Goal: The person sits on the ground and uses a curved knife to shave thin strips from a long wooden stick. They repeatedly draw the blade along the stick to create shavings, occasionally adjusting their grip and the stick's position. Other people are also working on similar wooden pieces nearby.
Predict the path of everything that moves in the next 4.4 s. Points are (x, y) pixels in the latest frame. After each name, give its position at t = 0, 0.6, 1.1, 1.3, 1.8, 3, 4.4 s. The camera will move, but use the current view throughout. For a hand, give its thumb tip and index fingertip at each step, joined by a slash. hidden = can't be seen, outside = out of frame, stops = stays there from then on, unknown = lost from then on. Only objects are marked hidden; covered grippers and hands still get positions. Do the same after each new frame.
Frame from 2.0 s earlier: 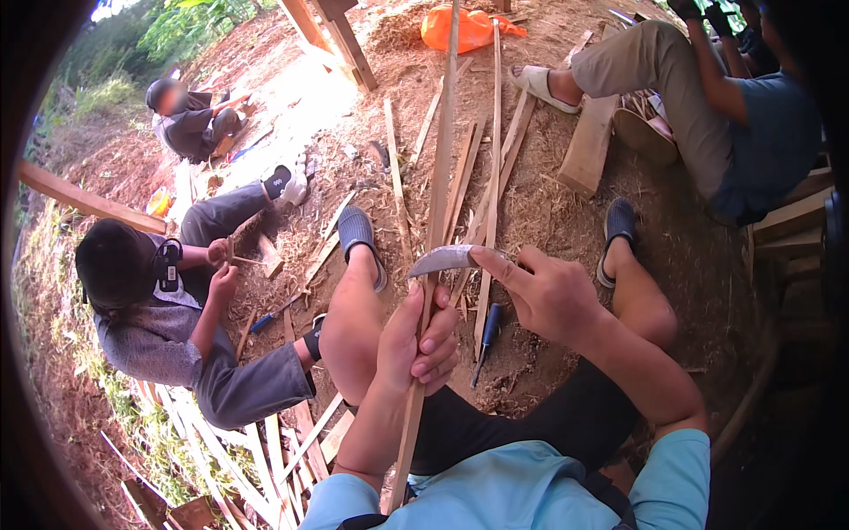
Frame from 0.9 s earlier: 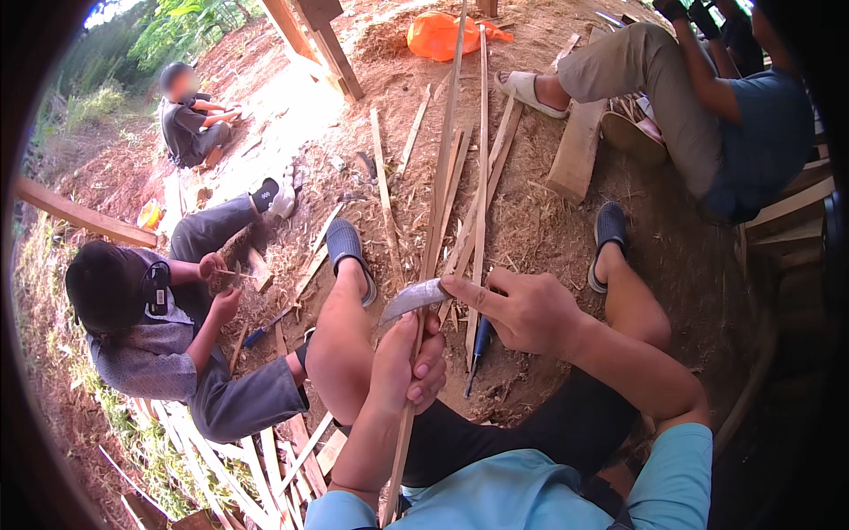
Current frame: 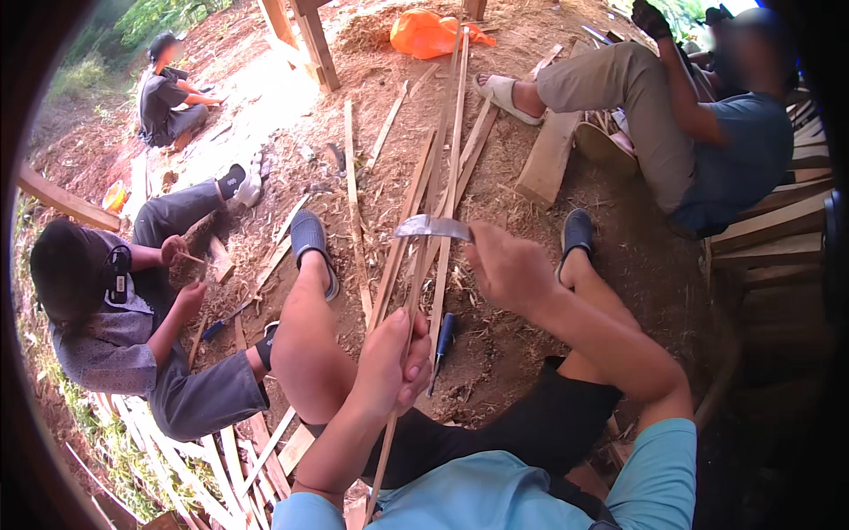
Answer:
curved knife with wooden handle: (471, 233) (520, 163) (527, 162) (512, 195) (492, 246) (477, 191) (452, 161)
long flat tan wooden strip: (419, 272) (437, 283) (335, 262) (341, 277) (435, 237) (426, 208) (423, 208)
left hand: (400, 308)/(426, 331) (427, 334)/(449, 358) (333, 375)/(359, 377) (333, 409)/(348, 411) (391, 434)/(395, 432) (417, 200)/(434, 208) (408, 232)/(431, 245)
right hand: (465, 249)/(478, 238) (511, 164)/(527, 181) (517, 156)/(512, 170) (500, 186)/(473, 198) (453, 248)/(459, 232) (470, 199)/(459, 156) (448, 171)/(448, 156)

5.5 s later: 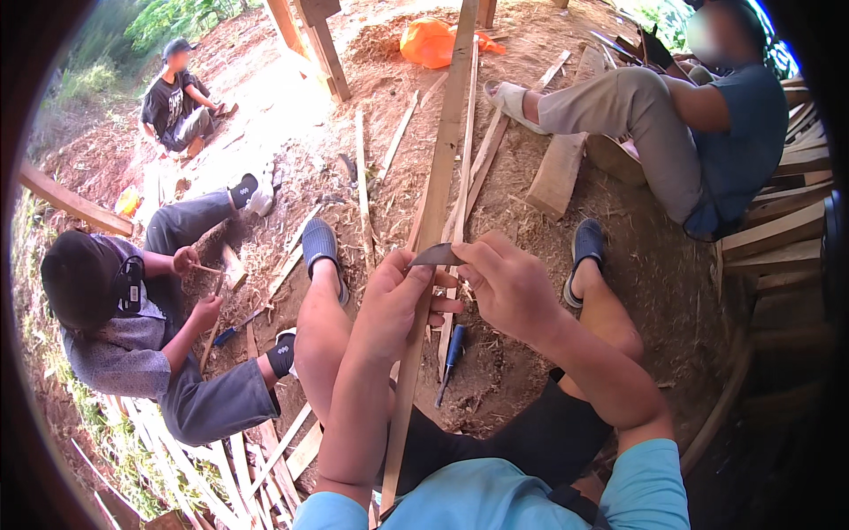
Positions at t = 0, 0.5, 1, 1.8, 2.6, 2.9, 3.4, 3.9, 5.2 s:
curved knife with wooden handle: (462, 254) (448, 255) (565, 152) (462, 260) (455, 256) (454, 246) (451, 270) (460, 246) (481, 262)
left hand: (424, 259)/(431, 261) (416, 262)/(424, 264) (426, 256)/(432, 272) (426, 250)/(443, 288) (424, 256)/(443, 289) (415, 253)/(442, 284) (416, 255)/(443, 285) (416, 260)/(444, 281) (422, 252)/(445, 278)
right hand: (467, 269)/(461, 252) (456, 265)/(448, 247) (557, 147)/(561, 138) (475, 278)/(461, 255) (465, 266)/(453, 248) (462, 257)/(450, 235) (454, 283)/(446, 261) (460, 255)/(460, 236) (472, 273)/(476, 250)

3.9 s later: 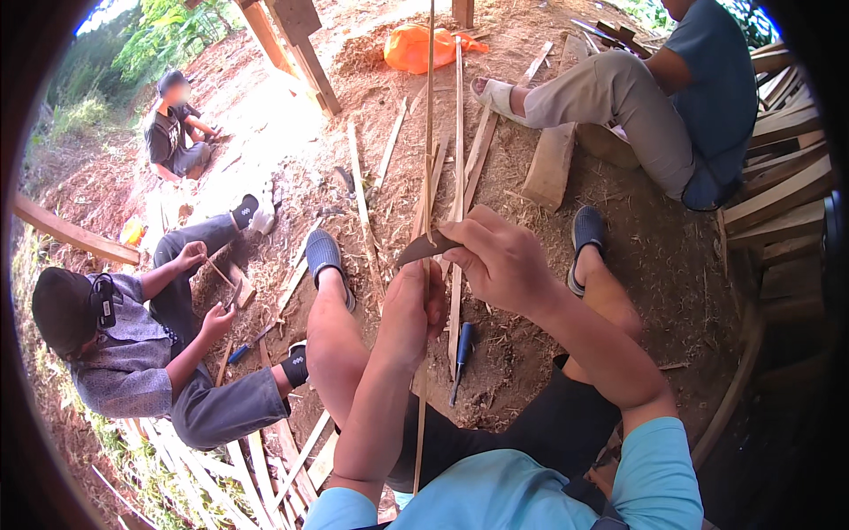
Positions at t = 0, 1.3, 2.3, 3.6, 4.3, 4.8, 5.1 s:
curved knife with wooden handle: (451, 240) (474, 254) (491, 185) (504, 245) (600, 203) (515, 236) (475, 267)
long flat tan wooden strip: (427, 245) (431, 244) (450, 248) (466, 238) (436, 238) (448, 249) (441, 257)
left hand: (412, 257)/(440, 275) (417, 250)/(441, 273) (439, 261)/(454, 297) (454, 263)/(471, 286) (420, 263)/(439, 287) (430, 279)/(458, 313) (422, 279)/(452, 307)
right hand: (452, 249)/(450, 230) (466, 265)/(468, 242) (476, 193)/(497, 196) (473, 250)/(491, 234) (610, 138)/(604, 153) (507, 247)/(494, 213) (485, 282)/(463, 244)

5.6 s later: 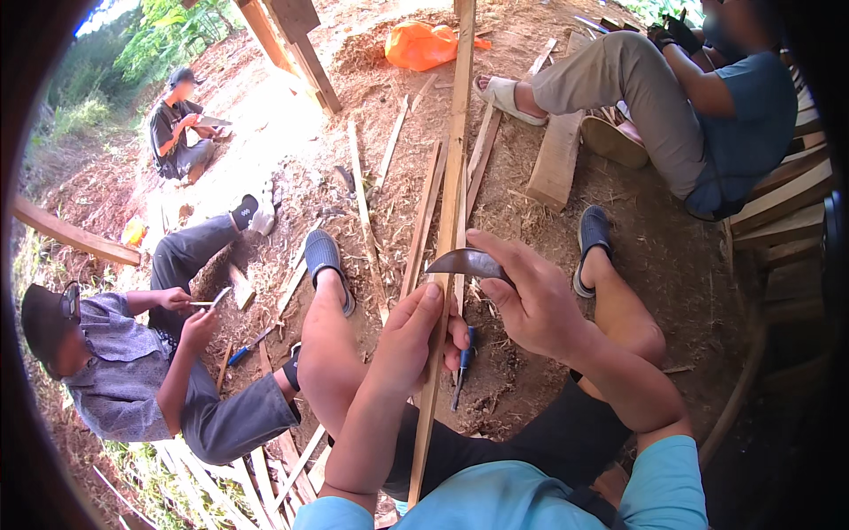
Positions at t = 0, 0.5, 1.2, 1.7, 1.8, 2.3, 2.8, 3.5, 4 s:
curved knife with wooden handle: (501, 269) (477, 269) (486, 244) (476, 265) (475, 264) (468, 248) (463, 221) (501, 241) (458, 254)
long flat tan wooden strip: (446, 252) (443, 251) (450, 246) (445, 251) (445, 249) (433, 245) (425, 244) (406, 259) (412, 264)
left hand: (429, 283)/(454, 304) (425, 280)/(445, 312) (431, 286)/(455, 319) (426, 286)/(454, 313) (425, 285)/(453, 312) (411, 278)/(445, 313) (408, 281)/(440, 316) (405, 282)/(425, 289) (404, 280)/(422, 284)
right hand: (489, 280)/(470, 242) (483, 286)/(472, 266) (495, 263)/(485, 246) (481, 279)/(469, 261) (478, 279)/(468, 260) (466, 261)/(462, 240) (461, 233)/(451, 203) (491, 238)/(485, 209) (460, 264)/(447, 238)

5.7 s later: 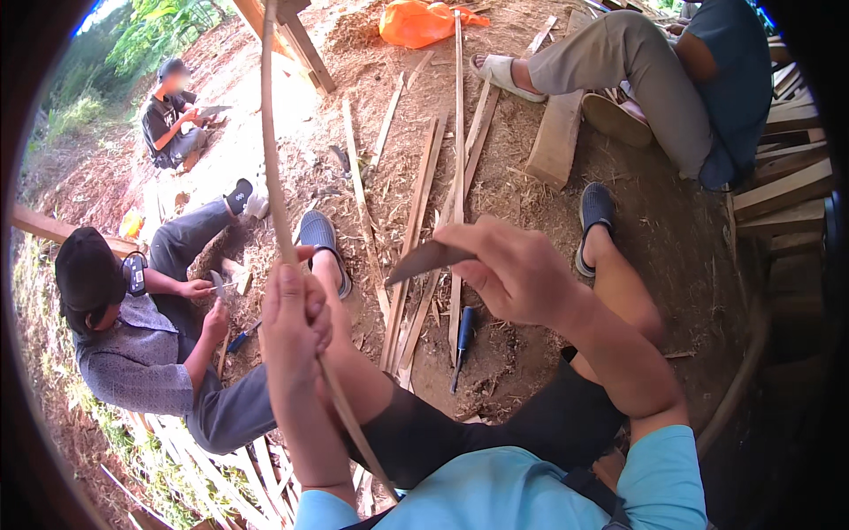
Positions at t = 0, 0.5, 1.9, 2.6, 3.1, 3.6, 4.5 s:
curved knife with wooden handle: (459, 250) (546, 193) (538, 238) (461, 293) (447, 333) (450, 403) (454, 305)
long flat tan wooden strip: (287, 254) outside hidden hidden hidden hidden hidden
long thin pale wooden strip: (459, 183) (459, 183) (459, 183) (460, 209) (433, 234) (345, 239) (437, 304)
right hand: (460, 262)/(446, 226) (555, 219)/(540, 164) (535, 244)/(535, 223) (446, 298)/(464, 292) (420, 327)/(425, 332) (427, 412)/(431, 408) (441, 276)/(428, 280)

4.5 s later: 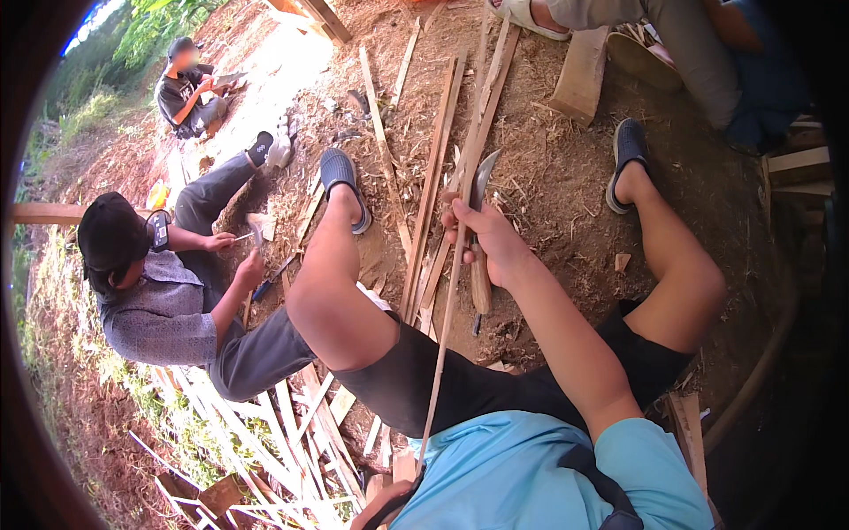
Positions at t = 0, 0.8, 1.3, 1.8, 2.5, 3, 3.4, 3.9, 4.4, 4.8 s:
curved knife with wooden handle: (476, 228) (512, 118) (465, 141) (460, 147) (460, 124) (456, 169) (462, 157) (549, 41) (495, 84) (479, 96)
long thin pale wooden strip: (462, 232) (467, 129) (441, 145) (440, 166) (426, 164) (422, 179) (428, 181) (449, 154) (399, 126) (420, 102)
left hand: (409, 490)/(414, 486) (445, 145)/(477, 172) (434, 161)/(451, 181) (423, 171)/(444, 200) (413, 181)/(435, 211) (413, 184)/(430, 209) (416, 181)/(439, 214) (433, 198)/(451, 235) (395, 134)/(421, 147) (404, 90)/(433, 104)
right hand: (461, 195)/(449, 202) (524, 143)/(501, 99) (472, 160)/(455, 135) (482, 164)/(454, 146) (483, 124)/(469, 100) (476, 185)/(450, 167) (480, 172)/(457, 149) (550, 58)/(551, 42) (482, 99)/(480, 69) (473, 112)/(457, 74)

